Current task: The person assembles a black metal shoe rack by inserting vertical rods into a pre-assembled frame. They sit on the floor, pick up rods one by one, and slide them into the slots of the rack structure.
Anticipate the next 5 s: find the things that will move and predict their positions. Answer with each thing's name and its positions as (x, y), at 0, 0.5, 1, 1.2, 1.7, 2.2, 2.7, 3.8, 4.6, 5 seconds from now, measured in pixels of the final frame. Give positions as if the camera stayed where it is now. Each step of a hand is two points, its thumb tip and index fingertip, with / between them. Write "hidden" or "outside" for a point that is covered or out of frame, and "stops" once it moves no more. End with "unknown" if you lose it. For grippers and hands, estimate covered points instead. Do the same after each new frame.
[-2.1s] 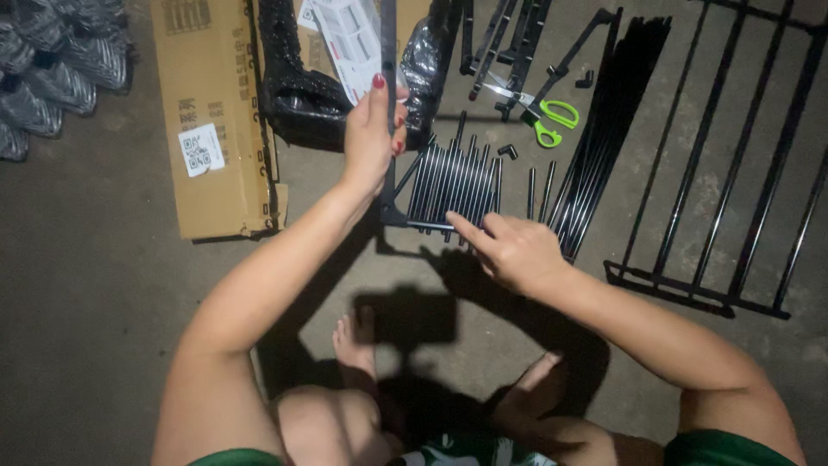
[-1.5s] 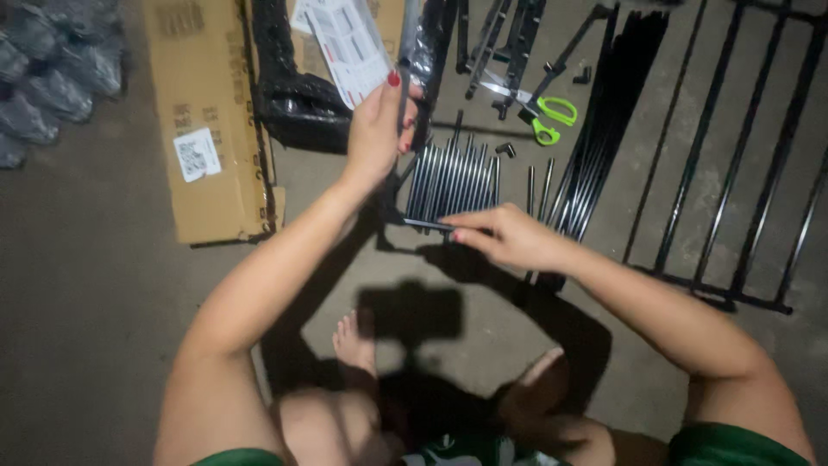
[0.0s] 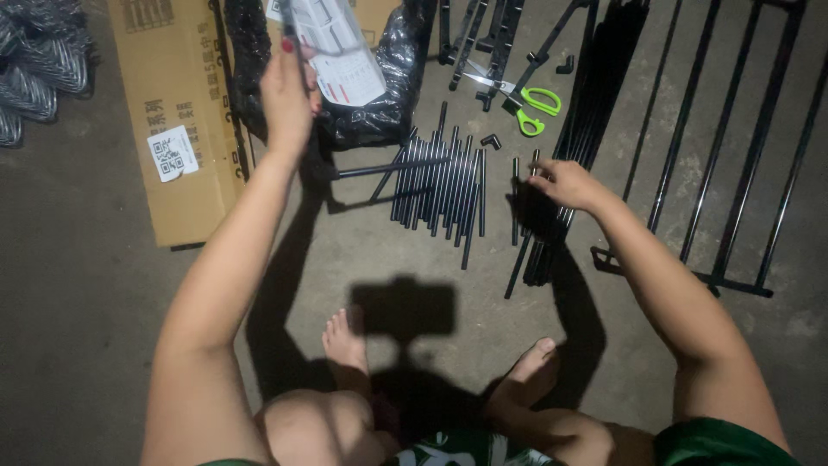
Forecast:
black plastic side bracket: (296, 65) (304, 69) (285, 64) (271, 63) (288, 66) (298, 69) (294, 69) (348, 137) (338, 172) (348, 222)
short black metal rod: (392, 167) (385, 178) (376, 168) (368, 167) (374, 175) (377, 180) (373, 178) (338, 252) (342, 281) (355, 313)
short black metal rod: (533, 181) (534, 183) (535, 183) (535, 184) (535, 184) (520, 185) (517, 181) (457, 121) (456, 152) (452, 207)
left hand: (287, 47)/(314, 59) (296, 54)/(319, 67) (274, 51)/(301, 62) (259, 51)/(286, 64) (279, 55)/(303, 70) (288, 60)/(311, 78) (286, 58)/(307, 75) (359, 122)/(358, 144) (354, 124)/(370, 142) (414, 168)/(402, 186)
right hand: (531, 180)/(532, 165) (531, 192)/(533, 177) (530, 190)/(535, 177) (536, 188)/(536, 173) (533, 192)/(539, 185) (507, 209)/(529, 209) (510, 198)/(520, 203) (496, 119)/(488, 112) (493, 183)/(480, 195) (444, 198)/(443, 217)

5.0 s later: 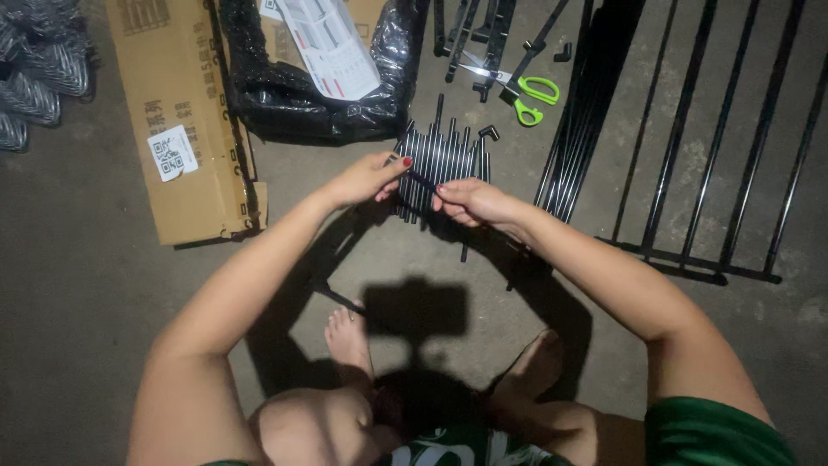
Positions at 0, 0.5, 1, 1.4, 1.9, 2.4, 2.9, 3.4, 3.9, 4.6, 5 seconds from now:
black plastic side bracket: (347, 217) (351, 231) (348, 210) (330, 207) (328, 207) (331, 209) (344, 207) (334, 216) (345, 225) (351, 238) (356, 211)
short black metal rod: (356, 308) (380, 338) (356, 305) (366, 311) (379, 306) (377, 307) (380, 302) (366, 312) (360, 344) (375, 347) (360, 311)
short black metal rod: (446, 197) (440, 170) (440, 178) (490, 170) (496, 157) (496, 178) (494, 185) stops
short black metal rod: hidden hidden hidden hidden (483, 182) (483, 182) (481, 184) (483, 179) (438, 176) (444, 179) (461, 179)
left hand: (410, 161)/(399, 181) (400, 137)/(399, 162) (402, 138)/(395, 159) (359, 115)/(368, 144) (348, 121)/(357, 144) (351, 123)/(361, 149) (371, 121)/(374, 138) (370, 138)/(373, 148) (385, 142)/(400, 164) (398, 148)/(401, 173) (414, 137)/(406, 155)
right hand: (441, 191)/(441, 210) (436, 178)/(452, 177) (444, 179)/(442, 197) (472, 176)/(462, 182) (502, 166)/(505, 169) (494, 177)/(510, 163) (467, 182)/(479, 186) (486, 161)/(481, 163) (444, 186)/(436, 161) (438, 185)/(436, 169) (452, 170)/(435, 177)

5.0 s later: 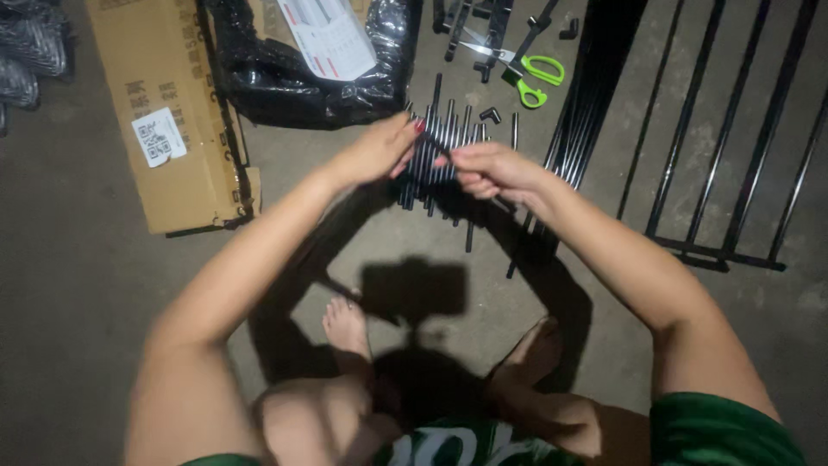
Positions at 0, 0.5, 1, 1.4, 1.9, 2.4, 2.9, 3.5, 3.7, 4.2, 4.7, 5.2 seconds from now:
black plastic side bracket: (356, 201) (464, 18) (422, 57) (426, 122) (426, 114) (386, 32) (419, 136) (491, 104) (525, 69) (531, 50) (542, 40) (532, 50)
short black metal rod: (360, 303) (366, 127) (333, 152) (335, 193) (336, 191) (312, 140) (334, 188) (386, 149) (412, 74) (419, 48) (411, 34) (422, 41)
short black metal rod: (463, 168) (571, 96) (519, 129) (515, 195) (521, 188) (502, 97) (476, 219) (545, 202) (547, 187) (527, 179) (520, 178) (520, 182)
folded white instruction sheet: (329, 32) (329, 32) (329, 32) (329, 32) (329, 32) (329, 32) (329, 32) (324, 33) (321, 41) (321, 70) (329, 92) (321, 90)
left hand: (416, 125)/(407, 143) (306, 72)/(331, 71) (319, 77)/(340, 77) (333, 118)/(345, 101) (331, 115)/(344, 113) (293, 86)/(309, 81) (346, 131)/(358, 134) (341, 84)/(346, 86) (347, 98)/(345, 102) (355, 138)/(348, 139) (282, 125)/(281, 120) (247, 97)/(244, 90)
right hand: (454, 158)/(436, 165) (581, 63)/(558, 65) (529, 99)/(513, 111) (516, 123)/(501, 119) (518, 106)/(503, 109) (514, 98)/(493, 105) (490, 142)/(478, 143) (552, 121)/(546, 132) (576, 104)/(568, 109) (577, 93)/(570, 95) (585, 89)/(575, 91) (575, 99)/(569, 102)

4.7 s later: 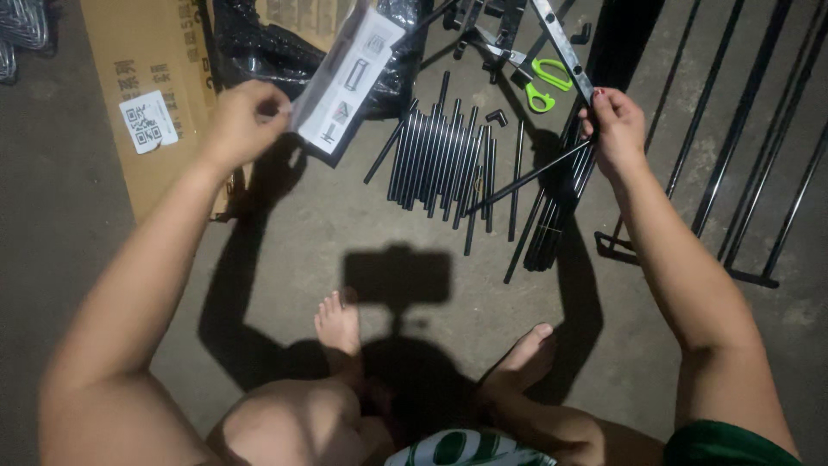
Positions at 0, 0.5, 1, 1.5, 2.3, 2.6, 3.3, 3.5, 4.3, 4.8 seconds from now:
black plastic side bracket: (559, 39) (547, 48) (551, 50) (550, 51) (591, 42) (612, 47) (611, 80) (602, 78) (598, 75) (610, 61)
short black metal rod: (424, 23) (434, 31) (440, 43) (440, 42) (459, 24) (476, 40) (511, 71) (501, 71) (496, 67) (492, 64)
short black metal rod: (525, 179) (525, 182) (533, 186) (532, 187) (551, 175) (574, 179) (587, 199) (581, 198) (575, 194) (638, 199)
folded white instruction sheet: (347, 78) (336, 75) (337, 70) (336, 69) (347, 64) (358, 68) (369, 74) (374, 74) (364, 74) (393, 64)
left hand: (288, 109)/(287, 104) (252, 77)/(249, 69) (250, 69)/(247, 65) (246, 56)/(244, 51) (299, 95)/(284, 52) (305, 88)/(300, 46) (308, 99)/(320, 76) (319, 100)/(332, 81) (358, 127)/(370, 112) (495, 84)/(499, 67)
right hand: (598, 92)/(587, 94) (587, 102)/(580, 104) (594, 107)/(586, 108) (593, 109)/(584, 109) (627, 96)/(619, 97) (651, 99)/(643, 101) (655, 127)/(647, 133) (645, 123)/(638, 129) (639, 122)/(631, 127) (685, 109)/(672, 106)

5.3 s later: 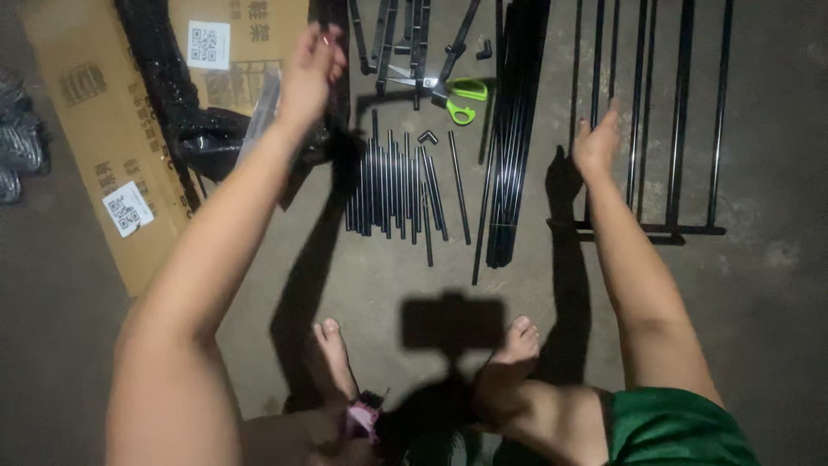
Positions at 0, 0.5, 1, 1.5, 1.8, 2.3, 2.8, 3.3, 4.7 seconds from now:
black plastic side bracket: hidden hidden hidden outside (390, 8) (470, 49) (480, 63) (454, 70) (441, 61)
short black metal rod: (322, 28) (251, 43) (247, 78) (315, 73) (361, 87) (409, 155) (437, 137) (423, 147) (411, 164)
short black metal rod: hidden hidden hidden (503, 30) (560, 49) hidden hidden hidden hidden
black metal shoe rack shelf frame: (660, 97) (652, 101) (593, 164) (586, 174) (580, 175) (580, 175) (589, 166) (586, 169) (583, 170)
left hand: (329, 39)/(338, 32) (264, 55)/(265, 39) (241, 67)/(243, 50) (324, 89)/(324, 74) (366, 90)/(371, 74) (405, 161)/(414, 139) (411, 184)/(405, 147) (413, 172)/(407, 142) (408, 176)/(411, 162)
right hand: (583, 121)/(616, 97) (605, 156)/(612, 139) (615, 250)/(607, 228) (612, 250)/(626, 236) (558, 127)/(569, 106) (436, 48)/(433, 63) (479, 20)/(465, 19) (448, 51)/(439, 47) (416, 155)/(399, 165)

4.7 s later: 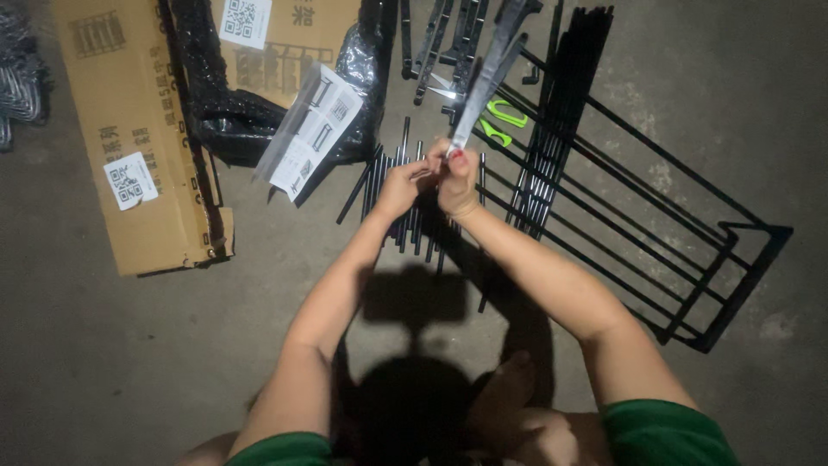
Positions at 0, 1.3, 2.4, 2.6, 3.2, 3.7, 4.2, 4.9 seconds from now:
black plastic side bracket: (492, 71) (501, 47) (518, 46) (524, 44) (513, 61) (512, 52) (507, 56) (493, 51)
short black metal rod: (442, 168) (428, 178) (425, 167) (430, 165) hidden hidden (433, 161) (421, 151)
short black metal rod: hidden (527, 39) (558, 17) (569, 11) hidden hidden (558, 31) (529, 36)
black metal shoe rack shelf frame: (608, 201) (608, 205) (603, 209) (610, 214) (608, 211) (609, 208) (606, 232) (588, 226)
left hand: (433, 180)/(437, 166) (440, 161)/(441, 148) (438, 160)/(435, 130) (441, 153)/(442, 142) (446, 142)/(450, 144) (449, 137)/(448, 142) (448, 139)/(447, 134) (430, 168)/(412, 159)
right hand: (460, 162)/(435, 168) (535, 16)/outside (542, 43)/(546, 26) (539, 20)/(568, 4) outside/(555, 4) outside (494, 263)/(506, 264) (525, 233)/(532, 236)

